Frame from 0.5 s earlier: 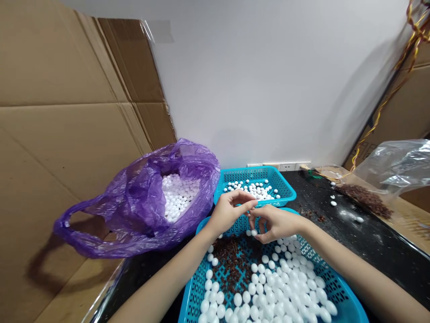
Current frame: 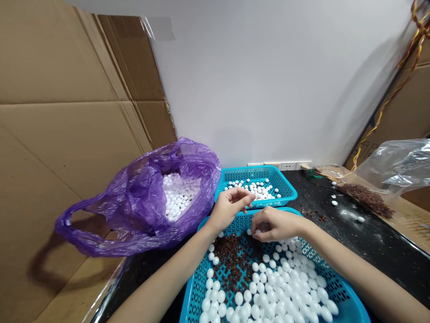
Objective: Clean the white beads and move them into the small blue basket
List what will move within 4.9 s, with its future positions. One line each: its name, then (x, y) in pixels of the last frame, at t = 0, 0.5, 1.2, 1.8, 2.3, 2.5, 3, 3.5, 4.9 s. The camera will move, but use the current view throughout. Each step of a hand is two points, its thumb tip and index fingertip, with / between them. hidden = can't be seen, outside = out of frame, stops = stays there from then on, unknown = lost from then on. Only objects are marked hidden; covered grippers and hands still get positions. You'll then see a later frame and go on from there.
white foam bead: hidden hidden hidden hidden hidden hidden hidden (279, 288) (260, 196)
right hand: (258, 239)/(255, 239) (265, 241)/(254, 239) (260, 237)/(255, 235) (264, 239)/(254, 238) (263, 232)/(256, 233) (265, 232)/(270, 237) (272, 278)/(260, 278) (287, 304)/(274, 295) (263, 199)/(258, 193)

